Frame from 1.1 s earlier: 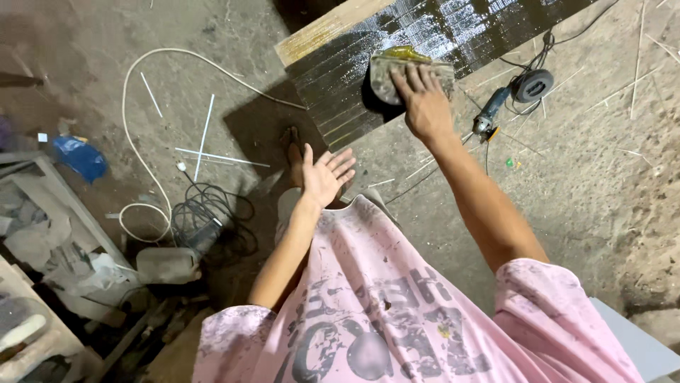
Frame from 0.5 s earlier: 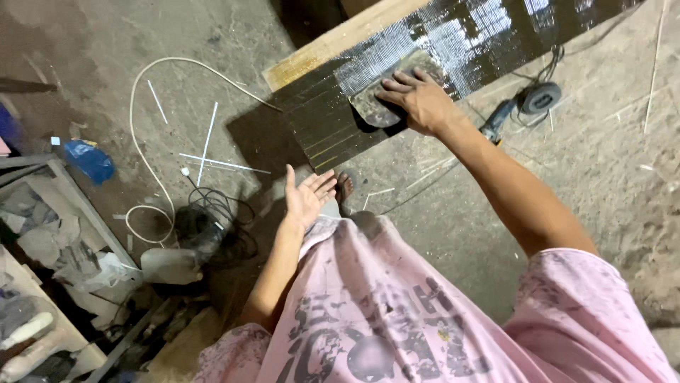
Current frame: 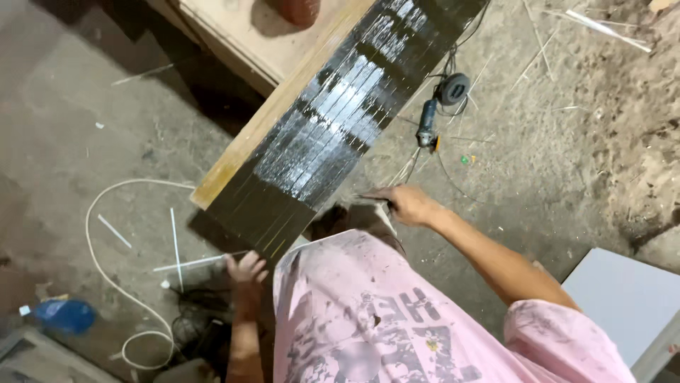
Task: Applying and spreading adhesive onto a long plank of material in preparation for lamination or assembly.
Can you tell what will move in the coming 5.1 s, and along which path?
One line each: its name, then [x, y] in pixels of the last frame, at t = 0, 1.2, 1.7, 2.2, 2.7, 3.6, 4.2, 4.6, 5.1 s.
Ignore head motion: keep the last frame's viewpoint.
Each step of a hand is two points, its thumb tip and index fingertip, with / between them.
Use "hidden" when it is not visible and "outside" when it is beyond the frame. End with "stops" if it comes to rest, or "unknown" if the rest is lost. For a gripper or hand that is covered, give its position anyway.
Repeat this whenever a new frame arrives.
stained flat adhesive scraper: [368, 217] outside outside outside outside outside outside stops
amber adhesive bottle: [300, 11] outside outside outside outside outside outside stops
long dark grooved plank: [356, 96] [356, 96] [356, 96] [356, 96] [356, 96] [356, 96] [356, 96] [356, 96] [422, 1]
left hand: [222, 258]/[241, 254] outside outside outside outside outside [397, 110]/[397, 109] [442, 114]/[442, 122] [400, 102]/[404, 108]
right hand: [390, 208]/[362, 197] outside outside outside outside outside outside outside outside

